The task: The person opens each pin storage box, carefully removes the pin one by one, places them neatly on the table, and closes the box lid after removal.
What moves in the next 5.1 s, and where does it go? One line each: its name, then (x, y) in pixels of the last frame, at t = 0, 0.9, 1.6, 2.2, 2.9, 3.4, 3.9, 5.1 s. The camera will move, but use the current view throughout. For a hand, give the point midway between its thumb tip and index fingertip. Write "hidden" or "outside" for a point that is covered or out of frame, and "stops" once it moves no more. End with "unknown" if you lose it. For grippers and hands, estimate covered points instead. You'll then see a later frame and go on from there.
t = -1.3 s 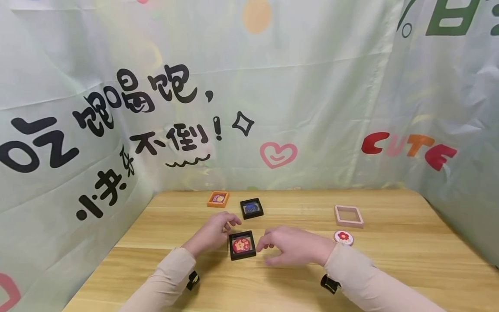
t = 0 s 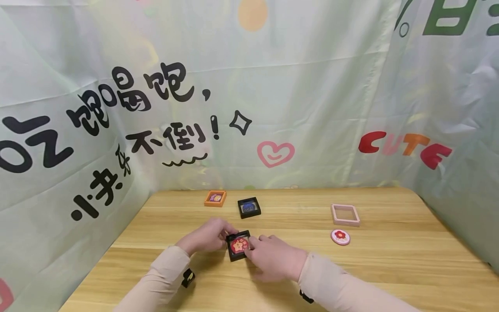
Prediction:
black square display box: (239, 246) (243, 248) (246, 248) (250, 249) (256, 252) (256, 253) (261, 253) (271, 226)
round red pin with yellow star: (239, 246) (243, 248) (247, 247) (250, 249) (257, 252) (259, 253) (262, 252) (271, 227)
left hand: (234, 241) (236, 251) (236, 258) (243, 261) (247, 269) (248, 269) (253, 266) (268, 228)
right hand: (254, 269) (264, 263) (269, 264) (270, 262) (273, 258) (267, 260) (267, 259) (273, 229)

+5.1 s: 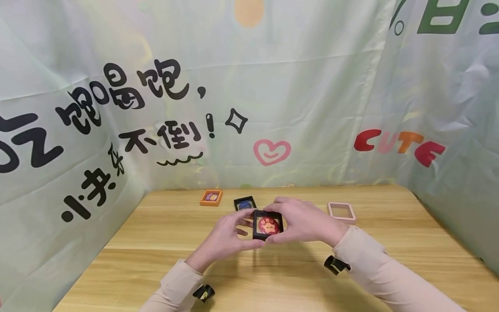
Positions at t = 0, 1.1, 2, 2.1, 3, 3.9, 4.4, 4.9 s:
left hand: (265, 227) (271, 231) (274, 234) (275, 235) (274, 237) (273, 236) stops
right hand: (270, 228) (276, 230) (276, 234) (276, 234) (281, 242) (281, 239) (277, 233) (273, 222)

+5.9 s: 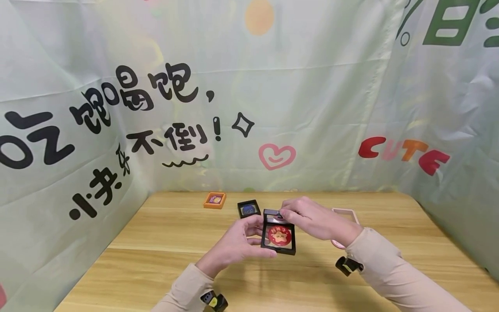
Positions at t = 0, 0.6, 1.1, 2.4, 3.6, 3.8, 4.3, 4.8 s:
black square display box: (278, 232) (279, 231) (280, 229) (275, 221) (270, 215) stops
round red pin with yellow star: (279, 236) (280, 236) (282, 236) (276, 229) (269, 224) stops
left hand: (279, 240) (280, 240) (280, 241) (273, 232) (268, 225) stops
right hand: (289, 221) (287, 216) (286, 214) (286, 202) (278, 221) (274, 224) (272, 227) (272, 228)

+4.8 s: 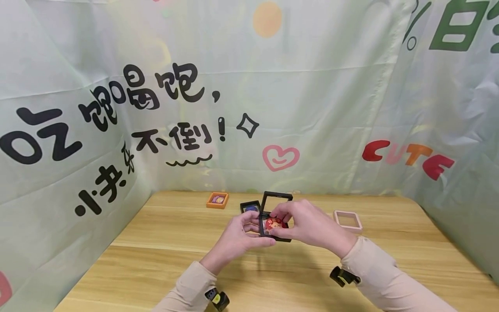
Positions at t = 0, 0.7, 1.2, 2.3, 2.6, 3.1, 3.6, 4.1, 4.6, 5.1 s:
round red pin with yellow star: (275, 224) (283, 221) (291, 218) (306, 215) (309, 217) (314, 221) (318, 231) (321, 235) stops
right hand: (276, 229) (283, 226) (292, 222) (305, 220) (308, 221) (314, 227) (320, 236) (323, 241) (325, 242) (325, 246)

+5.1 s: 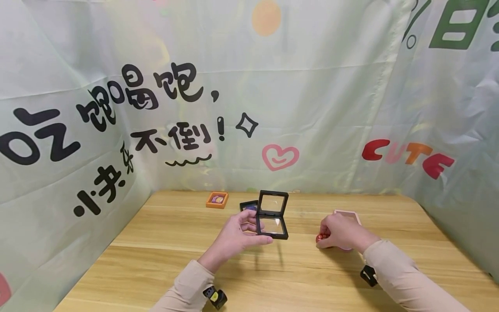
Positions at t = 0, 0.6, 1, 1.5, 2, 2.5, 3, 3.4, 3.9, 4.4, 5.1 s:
black square display box: (273, 215) (274, 217) (276, 218) (278, 221) (276, 224) (274, 225) (274, 224) (274, 224) (277, 225) (282, 224) (286, 225)
left hand: (270, 228) (271, 228) (272, 229) (275, 231) (274, 229) (272, 229) (273, 229) (274, 230) (275, 224) (279, 222) (284, 222)
right hand: (325, 245) (308, 214) (298, 206) (289, 206) (288, 211) (283, 218) (283, 223) (282, 225) (285, 225) (290, 227) (294, 228)

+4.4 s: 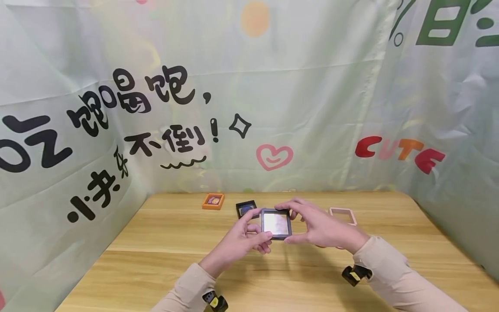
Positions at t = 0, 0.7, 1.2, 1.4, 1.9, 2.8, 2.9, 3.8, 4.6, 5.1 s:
black square display box: (276, 224) (280, 224) (286, 222) (287, 222) (287, 221) (295, 216) (296, 216) (311, 212) (314, 216) (316, 217)
left hand: (273, 221) (278, 221) (283, 220) (283, 219) (284, 218) (292, 230) (291, 233) (279, 243) (271, 237) (270, 232)
right hand: (284, 226) (288, 227) (290, 224) (289, 224) (287, 224) (298, 219) (297, 219) (314, 215) (317, 219) (320, 220)

